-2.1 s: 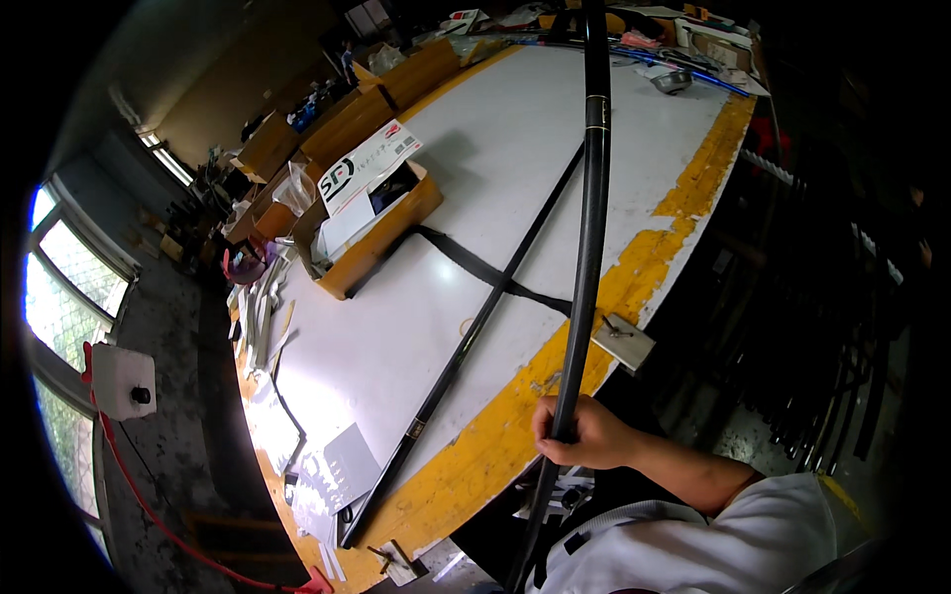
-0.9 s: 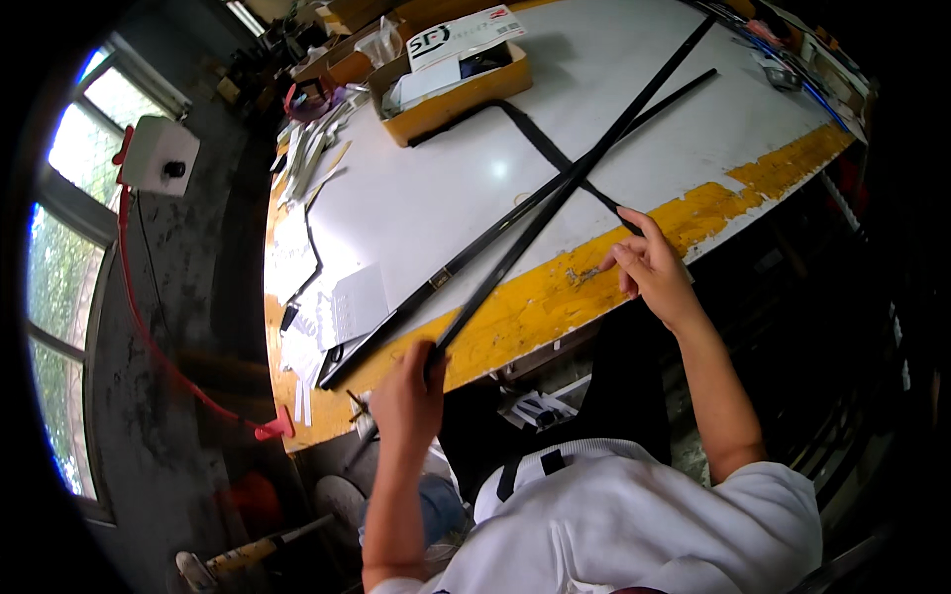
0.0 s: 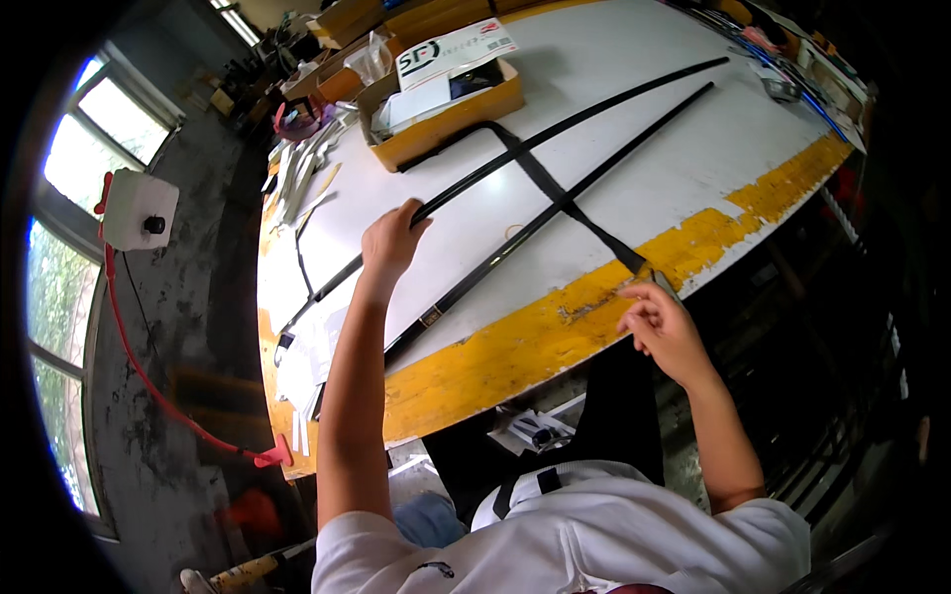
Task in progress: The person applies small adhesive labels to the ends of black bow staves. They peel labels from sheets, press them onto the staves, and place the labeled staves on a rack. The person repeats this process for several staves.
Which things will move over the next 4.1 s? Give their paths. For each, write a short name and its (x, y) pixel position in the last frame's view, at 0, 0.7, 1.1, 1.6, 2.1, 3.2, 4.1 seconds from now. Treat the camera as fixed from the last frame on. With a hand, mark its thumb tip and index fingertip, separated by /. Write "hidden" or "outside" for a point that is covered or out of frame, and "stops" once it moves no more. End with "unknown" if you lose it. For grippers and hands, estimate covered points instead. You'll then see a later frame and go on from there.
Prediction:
black stave with gold markings: (498, 162) (485, 140) stops
black stave with gold markings: (505, 249) (505, 249) (500, 274) (503, 380) (519, 397) (455, 395) (487, 344)
white sheet of gold labels: (330, 333) (330, 333) (330, 333) (330, 333) (330, 333) (330, 333) (369, 342)
left hand: (427, 222)/(417, 211) (453, 328)/(429, 304) (429, 350)/(418, 337) (430, 457)/(423, 433) (422, 472)/(403, 443) (388, 420)/(369, 400) (365, 338)/(324, 347)
right hand: (629, 318)/(624, 297) (629, 317)/(620, 309) (634, 303)/(627, 279) (619, 282)/(605, 254) (612, 305)/(589, 299) (562, 341)/(548, 324) (458, 386)/(453, 380)

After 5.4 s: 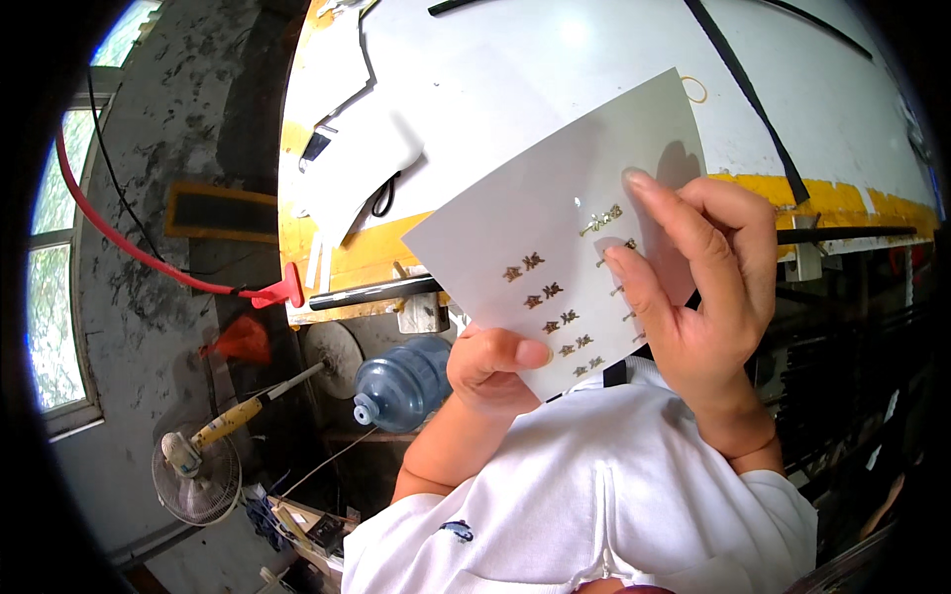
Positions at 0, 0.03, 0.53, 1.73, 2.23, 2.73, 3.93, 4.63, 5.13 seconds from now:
black stave with gold markings: (788, 236) (788, 236) (788, 236) (788, 236) (788, 236) (653, 265) (861, 170) (810, 172) (821, 172)
white sheet of gold labels: (572, 245) (572, 246) (582, 250) (566, 249) (486, 154) (488, 130) stops
small clear label with gold script: (600, 220) (602, 222) (609, 240) (608, 241) (633, 225) (731, 263) (863, 337) (811, 279) (818, 286)
small clear label with two gold characters: (523, 267) (526, 270) (531, 292) (535, 282) (460, 157) (446, 138) hidden hidden hidden
left hand: (519, 365)/(573, 251) (519, 371)/(577, 252) (514, 385)/(588, 262) (537, 353)/(574, 265) (476, 208)/(466, 174) (533, 270)/(527, 231) (855, 334)/(846, 248) (821, 289)/(789, 234) (808, 292)/(810, 241)
right hand: (625, 251)/(645, 181) (625, 251)/(644, 185) (638, 242)/(649, 195) (652, 238)/(663, 224) (666, 218)/(679, 191) (743, 273)/(759, 245) (876, 339)/(886, 337) (837, 290)/(852, 292) (839, 305)/(855, 303)

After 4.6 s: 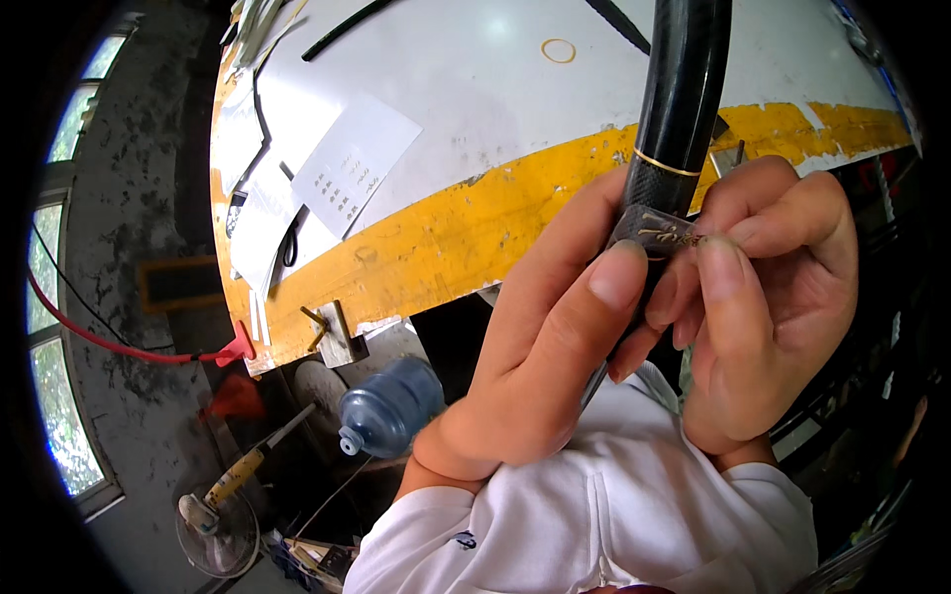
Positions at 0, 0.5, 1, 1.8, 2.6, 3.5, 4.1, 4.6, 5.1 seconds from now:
black stave with gold markings: (684, 89) (704, 85) (696, 95) (684, 98) (653, 116) (632, 130) (651, 111) (686, 120) (700, 132)
small clear label with gold script: (664, 233) (679, 241) (675, 241) (662, 249) (643, 253) (634, 277) (641, 245) (662, 253) (659, 261)
left hand: (614, 259)/(656, 177) (642, 259)/(671, 177) (642, 256)/(673, 172) (617, 250)/(640, 190) (582, 252)/(653, 196) (562, 249)/(651, 216) (589, 246)/(678, 225) (614, 293)/(704, 278) (674, 322)/(664, 276)
right hand: (719, 238)/(748, 234) (724, 262)/(758, 250) (722, 256)/(757, 244) (710, 264)/(746, 252) (698, 263)/(757, 261) (687, 279)/(762, 275) (744, 211)/(653, 177) (744, 224)/(644, 192) (657, 269)/(645, 197)

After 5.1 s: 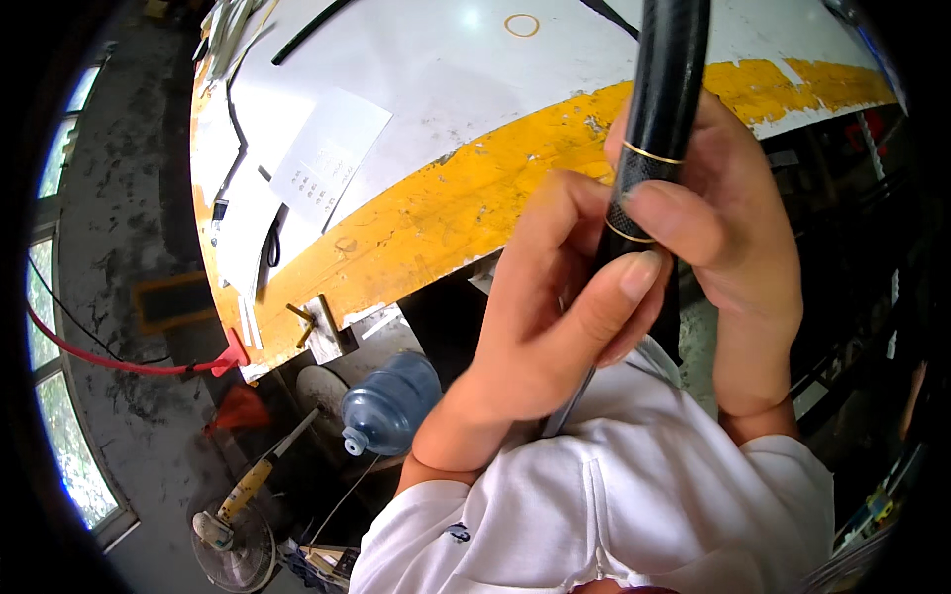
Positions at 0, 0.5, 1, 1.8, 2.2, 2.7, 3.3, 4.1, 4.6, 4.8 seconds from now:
black stave with gold markings: (667, 82) (677, 85) (684, 86) (904, 149) hidden (618, 105) (494, 190) (512, 202) (468, 234) (411, 253)
left hand: (654, 266)/(640, 221) (656, 269)/(640, 232) (647, 249)/(651, 230) (697, 316)/(709, 237) (634, 260)/(645, 205) (520, 202)/(477, 100) (461, 219)/(449, 196) (455, 255)/(446, 226) (458, 255)/(442, 234) (451, 275)/(408, 234)
right hand: (625, 206)/(609, 141) (637, 209)/(617, 150) (669, 215)/(595, 86) unknown

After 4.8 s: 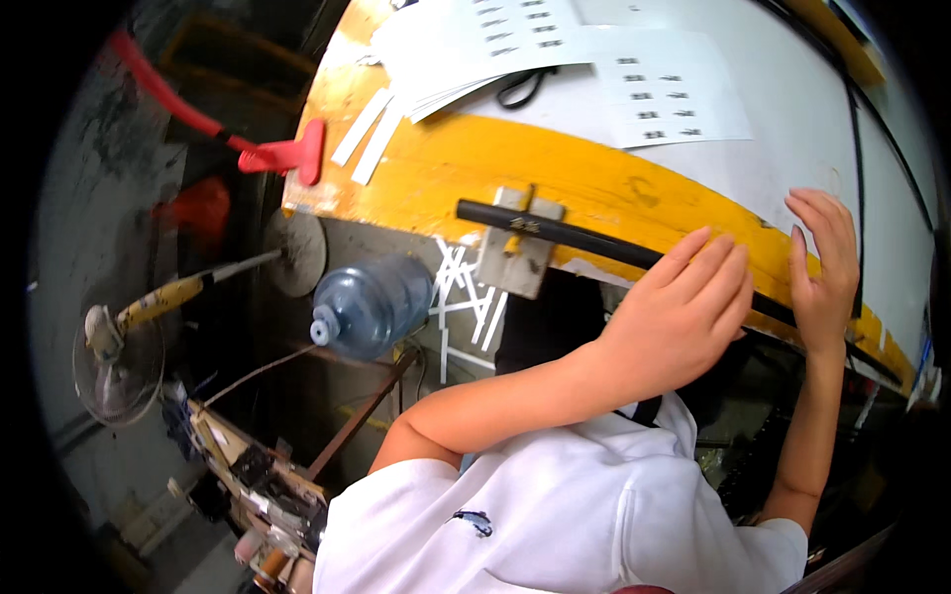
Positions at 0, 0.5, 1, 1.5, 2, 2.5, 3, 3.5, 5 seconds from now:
small clear label with two gold characters: (627, 61) (627, 61) (627, 61) (627, 61) (627, 61) (627, 61) (670, 74) (735, 138) (535, 240)
left hand: (728, 329)/(740, 274) (721, 264)/(682, 179) (699, 254)/(674, 168) (704, 251)/(678, 166) (697, 246)/(677, 166) (693, 244)/(678, 166) (689, 236)/(678, 162) (702, 227)/(667, 160) (508, 245)/(483, 248)
right hand: (806, 232)/(798, 200) (750, 162)/(743, 129) (710, 123)/(709, 95) (682, 99)/(686, 82) (687, 93)/(689, 80) (685, 93)/(690, 89) (688, 75)/(684, 82) (748, 155)/(752, 140) (580, 260)/(582, 229)

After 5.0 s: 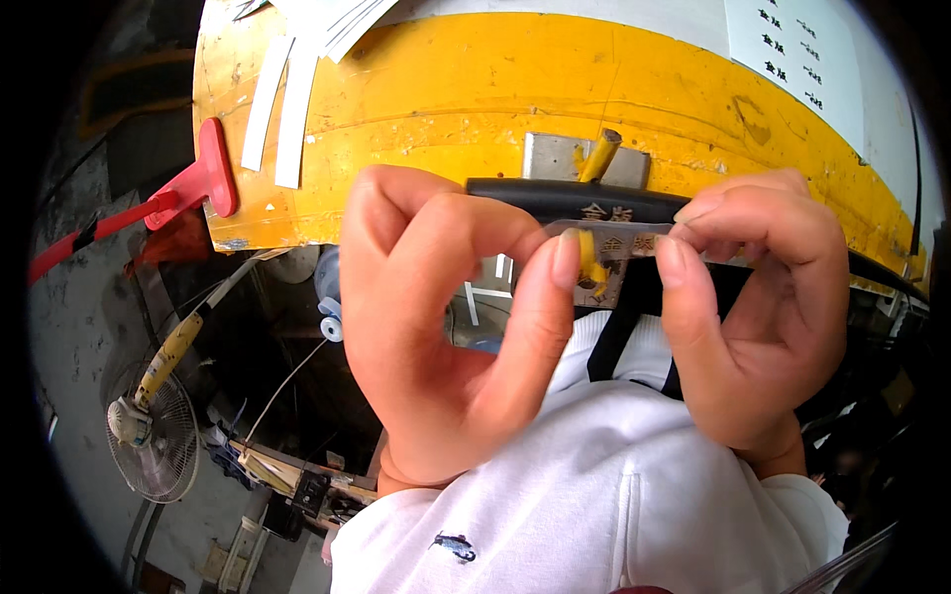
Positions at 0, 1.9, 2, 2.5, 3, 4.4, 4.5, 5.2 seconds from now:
black stave with gold markings: (862, 267) (862, 267) (862, 267) (862, 267) (862, 267) (862, 267) (862, 267) (848, 331)
small clear label with two gold characters: (617, 244) (633, 224) (633, 225) (630, 224) (632, 220) (620, 208) (653, 212) (736, 380)
left hand: (559, 247)/(516, 262) (554, 228)/(520, 246) (556, 228)/(522, 248) (564, 228)/(525, 250) (568, 225)/(529, 244) (574, 214)/(538, 235) (575, 212)/(538, 235) (723, 442)/(657, 303)
right hand: (678, 247)/(703, 218) (681, 243)/(720, 189) (688, 247)/(719, 186) (676, 243)/(709, 189) (684, 247)/(718, 189) (676, 290)/(650, 207) (654, 286)/(622, 203) (859, 330)/(876, 306)

